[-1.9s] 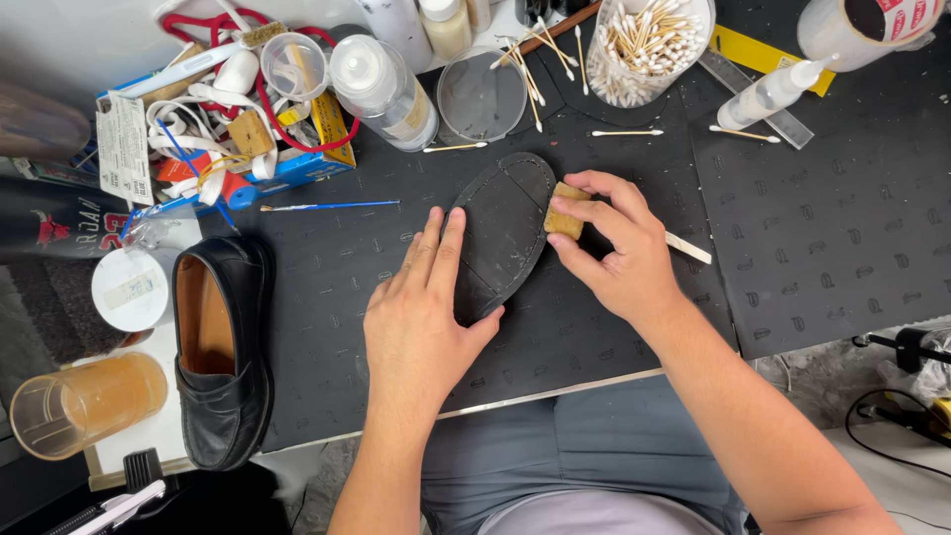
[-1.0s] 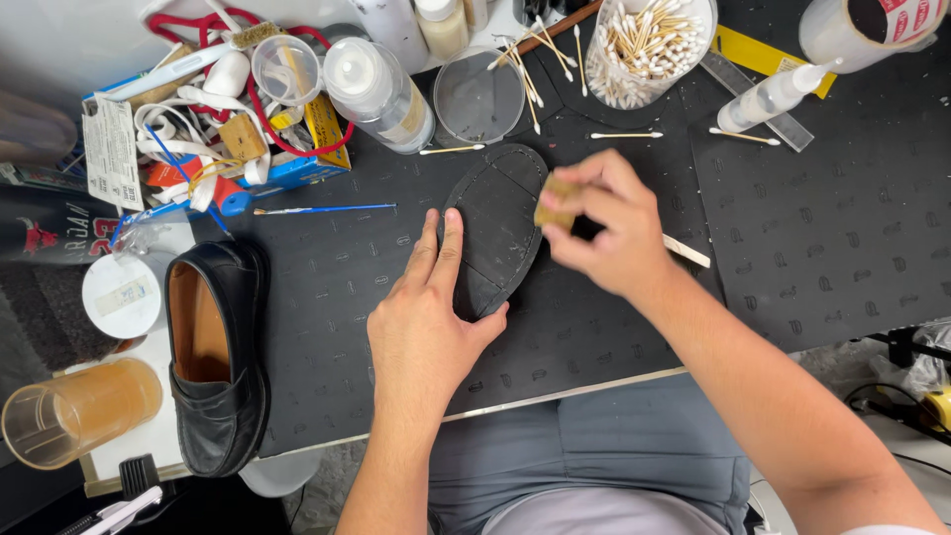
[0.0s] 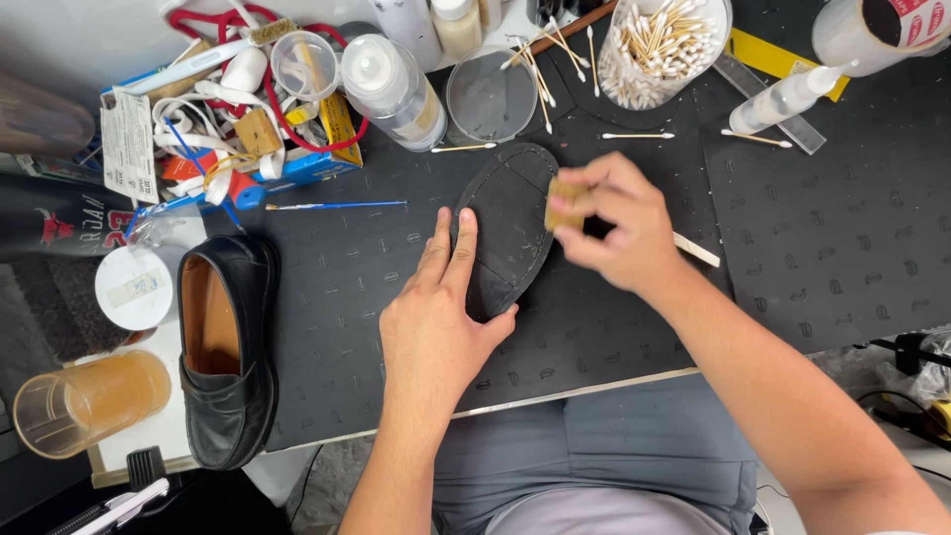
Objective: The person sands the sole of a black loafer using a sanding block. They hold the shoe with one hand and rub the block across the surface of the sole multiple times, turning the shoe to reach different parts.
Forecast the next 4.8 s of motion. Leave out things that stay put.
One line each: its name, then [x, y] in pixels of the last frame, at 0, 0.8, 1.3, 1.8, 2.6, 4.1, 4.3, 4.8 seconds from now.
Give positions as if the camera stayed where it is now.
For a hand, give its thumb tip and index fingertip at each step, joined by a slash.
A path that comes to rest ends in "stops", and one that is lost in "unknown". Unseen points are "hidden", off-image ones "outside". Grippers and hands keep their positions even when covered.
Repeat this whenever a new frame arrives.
tan sanding block: [565, 205] [586, 199] [586, 197] [573, 232] [554, 258] [551, 291] [574, 234] [553, 275]
right hand: [558, 231]/[557, 205] [575, 225]/[581, 198] [571, 229]/[579, 207] [569, 249]/[578, 230] [548, 279]/[556, 261] [544, 289]/[555, 277] [553, 267]/[564, 252] [545, 283]/[562, 275]

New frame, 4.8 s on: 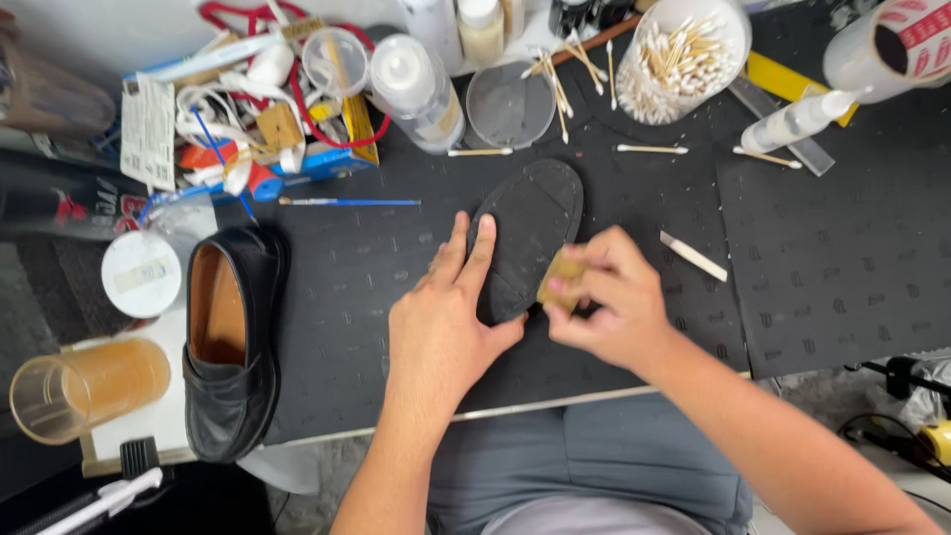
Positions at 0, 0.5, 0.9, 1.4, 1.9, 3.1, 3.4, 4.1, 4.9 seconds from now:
tan sanding block: [563, 279] [585, 220] [574, 209] [589, 268] [567, 290] [567, 287] [571, 308] [611, 239] [606, 256]
left hand: [519, 321]/[488, 214] [523, 324]/[489, 219] [521, 321]/[489, 215] [515, 332]/[494, 205] [543, 323]/[485, 201] stops
right hand: [554, 286]/[572, 279] [562, 257]/[581, 243] [570, 242]/[567, 214] [590, 297]/[583, 242] [560, 302]/[571, 272] [549, 278]/[562, 266] [554, 299]/[564, 285] [590, 259]/[604, 238] [594, 259]/[612, 251]

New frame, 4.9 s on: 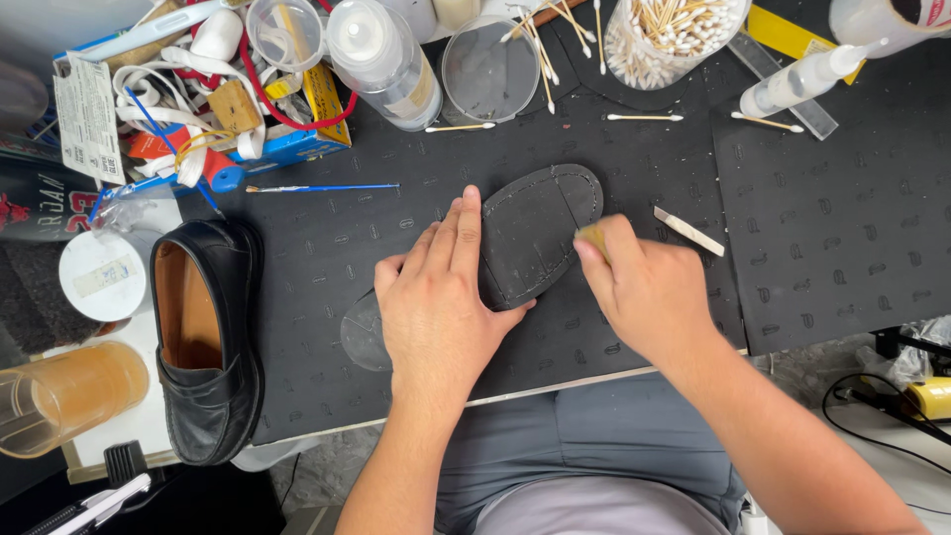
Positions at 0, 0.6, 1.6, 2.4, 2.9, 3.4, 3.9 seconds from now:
tan sanding block: [591, 239] [588, 206] [553, 136] [585, 204] [609, 238] [618, 240] [598, 206]
left hand: [526, 308]/[464, 187] [526, 305]/[467, 189] [523, 302]/[472, 195] [522, 302]/[471, 195] [519, 315]/[478, 196] [542, 313]/[516, 177] [551, 299]/[522, 185]
right hand: [579, 243]/[598, 234] [573, 221]/[595, 221] [540, 147]/[564, 147] [563, 205]/[582, 199] [600, 244]/[610, 235] [624, 251]/[623, 215] [602, 212]/[596, 177]

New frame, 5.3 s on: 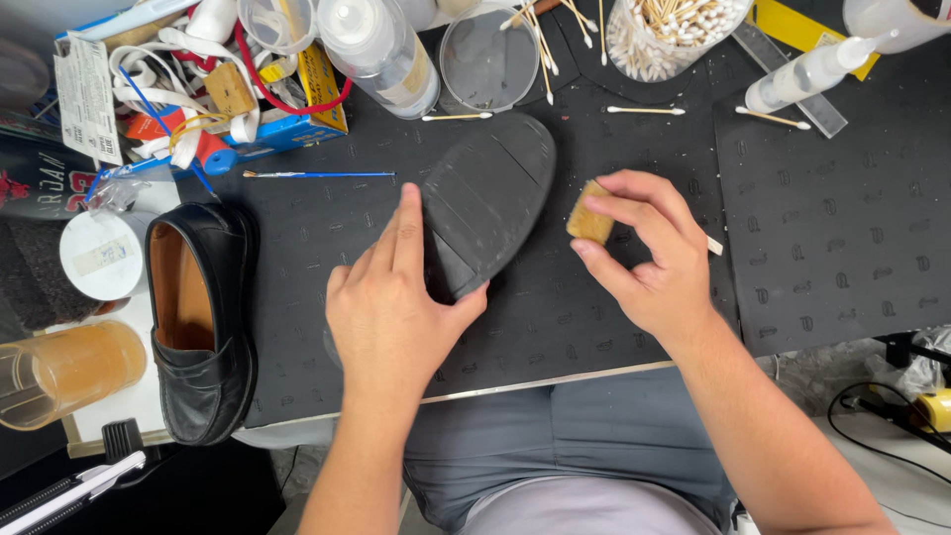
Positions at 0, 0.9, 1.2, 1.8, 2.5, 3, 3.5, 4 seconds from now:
black loafer with dark gray stitched sole: [449, 238] [464, 238] [463, 243] [465, 246] [466, 242] [465, 238] [464, 242] [468, 246]
tan sanding block: [591, 214] [532, 232] [525, 247] [512, 278] [515, 243] [551, 179] [538, 223] [528, 241]
left hand: [479, 296]/[411, 187] [499, 291]/[416, 183] [493, 295]/[416, 188] [486, 299]/[413, 184] [472, 300]/[416, 184] stops
right hand: [575, 244]/[590, 204] [529, 241]/[531, 211] [518, 251]/[526, 230] [506, 280]/[511, 262] [516, 251]/[518, 225] [524, 231]/[528, 210] [528, 240]/[533, 226] [520, 253]/[528, 227]

